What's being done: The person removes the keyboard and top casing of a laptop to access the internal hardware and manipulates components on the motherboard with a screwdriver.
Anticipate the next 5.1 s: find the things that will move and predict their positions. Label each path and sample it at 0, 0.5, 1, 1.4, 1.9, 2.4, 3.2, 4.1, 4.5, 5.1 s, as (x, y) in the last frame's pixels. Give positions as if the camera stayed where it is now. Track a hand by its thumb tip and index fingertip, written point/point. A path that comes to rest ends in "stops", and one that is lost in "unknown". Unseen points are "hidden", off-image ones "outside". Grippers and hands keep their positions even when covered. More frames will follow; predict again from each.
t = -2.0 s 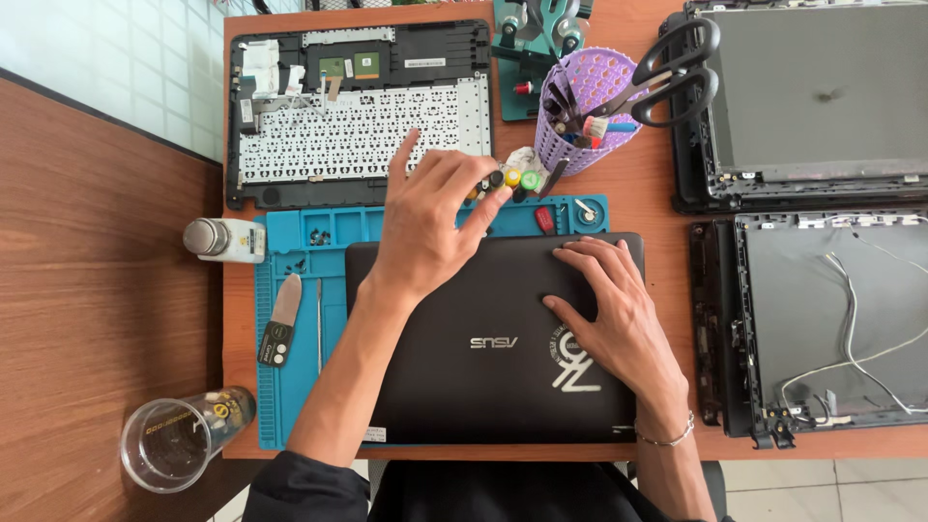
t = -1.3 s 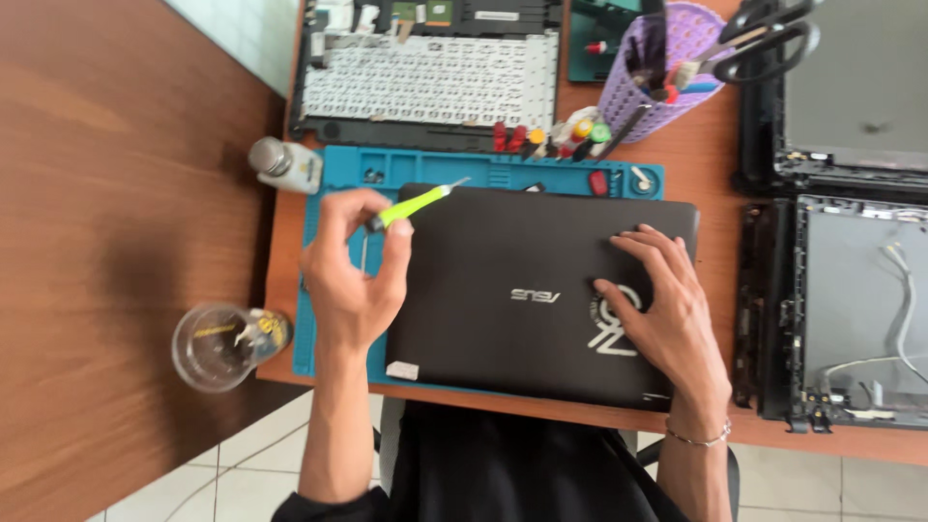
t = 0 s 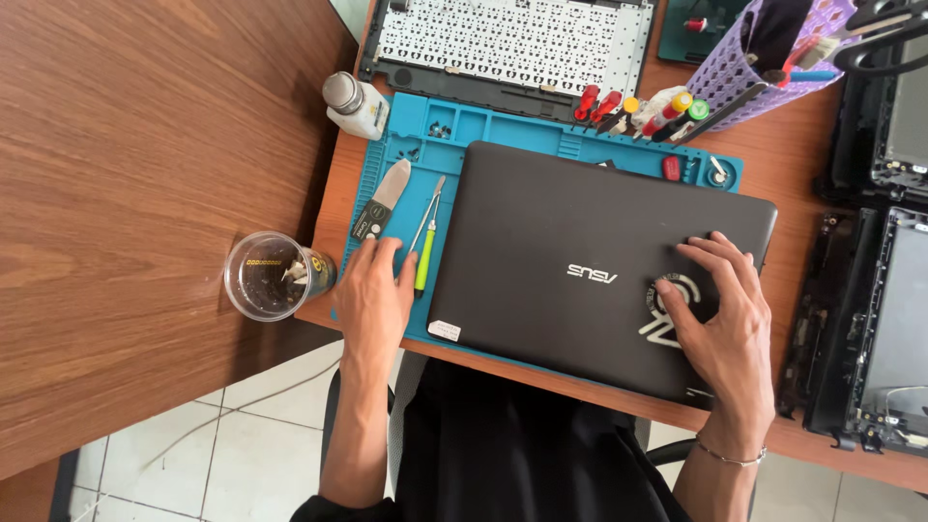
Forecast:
thin metal spudger: (426, 216) (421, 211) (418, 209) (415, 209) (449, 186) (590, 148) (571, 143) stops
flat pry blade with black handle: (381, 200) (381, 200) (381, 200) (381, 200) (381, 200) (381, 200) (381, 200) (391, 188) (525, 203) (766, 181)
left hand: (411, 256)/(396, 249) (412, 244)/(402, 247) (404, 245)/(393, 231) (396, 242)/(391, 233) (409, 226)/(417, 212) (551, 135)/(548, 137) (530, 124)/(528, 120) (392, 201)/(381, 187) (516, 199)/(507, 191) (631, 180)/(631, 173)
right hand: (657, 283)/(681, 250) (658, 281)/(682, 249) (657, 281)/(681, 248) (656, 281)/(680, 249) (653, 273)/(677, 232) (642, 257)/(665, 215) (645, 251)/(667, 210) (631, 251)/(652, 211) (628, 257)/(648, 213) (766, 202)/(787, 197)

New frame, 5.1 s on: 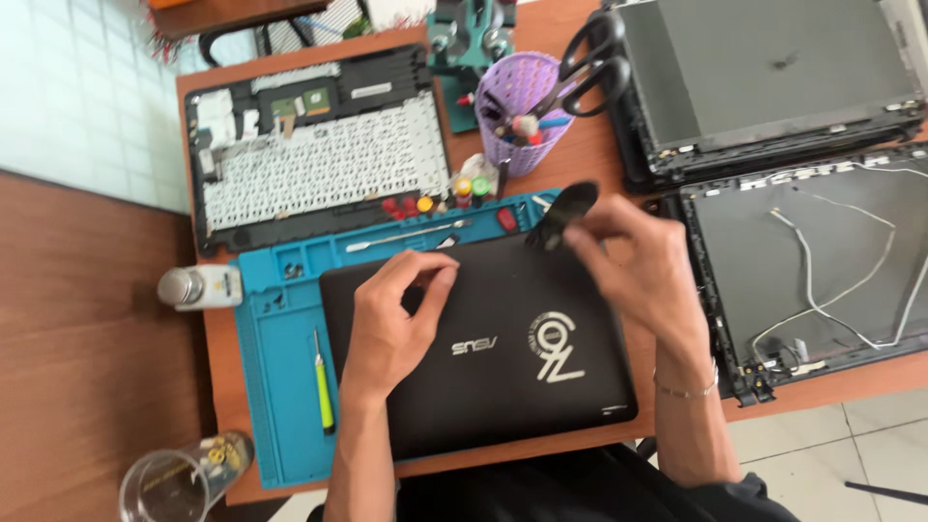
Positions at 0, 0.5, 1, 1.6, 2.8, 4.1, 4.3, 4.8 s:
flat pry blade with black handle: (561, 216) (565, 104) (547, 110) hidden hidden hidden hidden hidden
left hand: (450, 271)/(448, 265) (438, 273)/(437, 266) (434, 271)/(433, 266) (426, 273)/(425, 268) (505, 460)/(498, 378) (504, 457)/(492, 437) (505, 466)/(489, 453) (507, 473)/(479, 455)
right hand: (569, 233)/(583, 221) (568, 120)/(586, 123) (552, 126)/(564, 131) (551, 136)/(558, 126) (564, 404)/(586, 325) (604, 433)/(655, 329) (611, 423)/(653, 331) (605, 421)/(623, 369)

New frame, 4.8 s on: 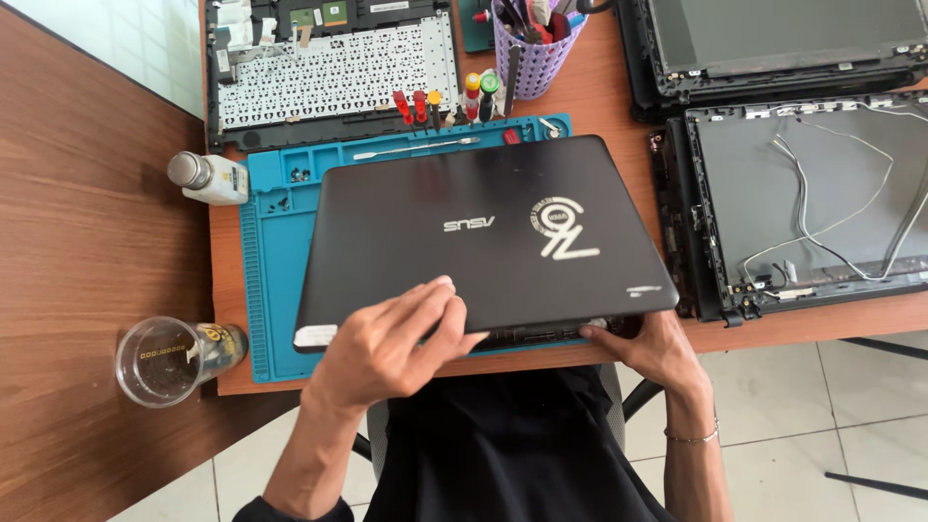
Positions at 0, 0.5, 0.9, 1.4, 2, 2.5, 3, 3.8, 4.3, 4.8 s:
black ASUS laptop: (478, 241) (475, 229) (471, 220) (474, 210) (474, 215) (480, 219) stops
left hand: (478, 326)/(453, 303) (473, 213)/(437, 193) (470, 100)/(438, 75) outside (271, 43)/(215, 7) (317, 161)/(323, 150) (319, 148)/(322, 158) (322, 148)/(326, 162) (326, 152)/(321, 153) (329, 251)/(311, 258)
right hand: (583, 333)/(605, 287) (581, 334)/(614, 237) (583, 335)/(604, 242) (585, 332)/(601, 244) (596, 265)/(640, 187) (617, 115)/(602, 125) (615, 118)/(596, 125) (616, 120)/(605, 149) (616, 121)/(609, 147) (570, 158)/(585, 151)

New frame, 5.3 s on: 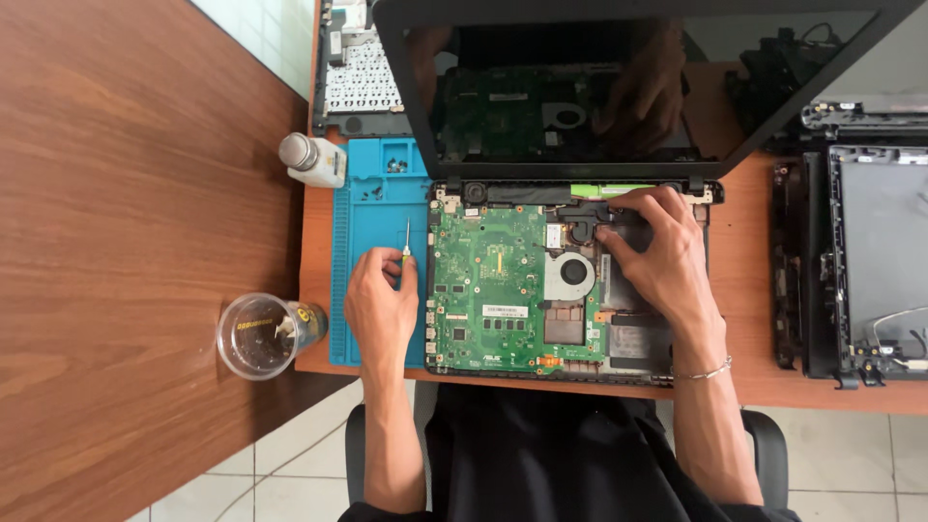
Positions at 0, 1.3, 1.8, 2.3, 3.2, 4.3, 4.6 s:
left hand: (412, 259)/(399, 262) (397, 244)/(392, 243) (485, 251)/(481, 236) (491, 254)/(493, 244) (463, 224)/(458, 216) (459, 213)/(458, 209) (463, 214)/(461, 210)
right hand: (601, 234)/(614, 204) (551, 254)/(561, 224) (559, 264)/(558, 243) (556, 263)/(554, 238) (489, 234)/(483, 203) (552, 222)/(552, 186) (552, 206)/(549, 185)

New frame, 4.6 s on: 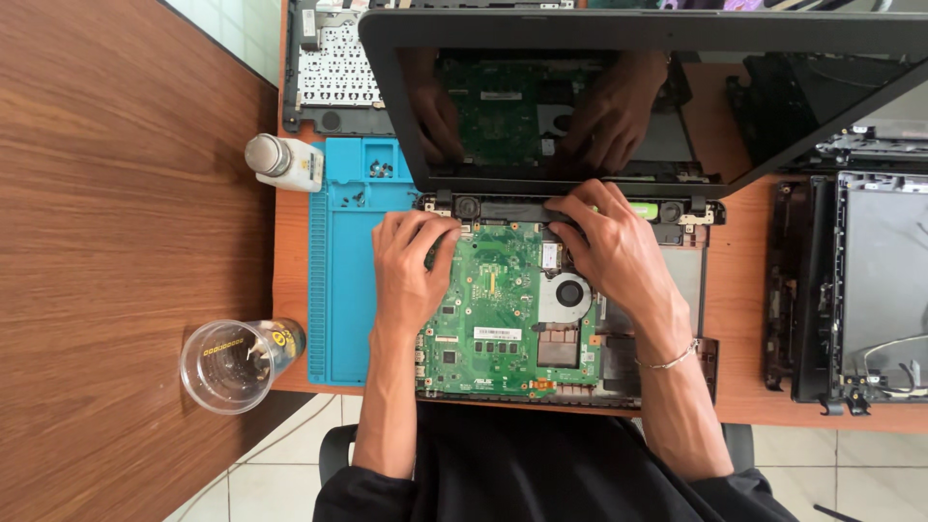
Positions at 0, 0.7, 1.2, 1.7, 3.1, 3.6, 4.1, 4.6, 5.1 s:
left hand: (457, 232)/(455, 228) (457, 231)/(455, 226) (457, 231)/(456, 226) (457, 230)/(456, 225) (457, 226)/(453, 222) (461, 235)/(457, 231) (459, 229)/(458, 226) (438, 235)/(441, 224) (456, 253)/(453, 236)
right hand: (556, 227)/(554, 204) (550, 239)/(551, 227) (548, 237)/(550, 228) (533, 242)/(537, 230) (497, 256)/(475, 228) (503, 262)/(486, 244) (505, 263)/(486, 245) (504, 260)/(483, 235) (507, 262)/(481, 228)

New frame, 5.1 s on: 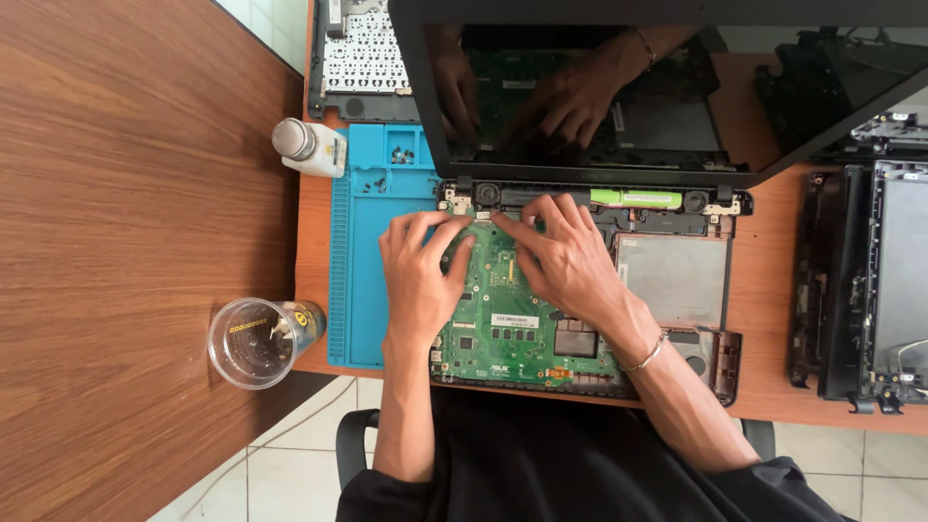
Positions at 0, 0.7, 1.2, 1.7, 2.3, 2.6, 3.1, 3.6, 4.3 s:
lime green screwdriver: hidden (413, 262) (412, 254) (435, 212) (453, 204) (463, 206) hidden hidden hidden
left hand: (472, 239)/(469, 221) (417, 278)/(401, 271) (405, 268)/(397, 264) (433, 211)/(423, 214) (447, 202)/(439, 201) (454, 208)/(458, 190) (456, 196)/(464, 187) (459, 205)/(468, 182) (456, 200)/(451, 189)
right hand: (522, 249)/(498, 214) (531, 251)/(509, 228) (527, 252)/(515, 231) (528, 258)/(499, 226) stops

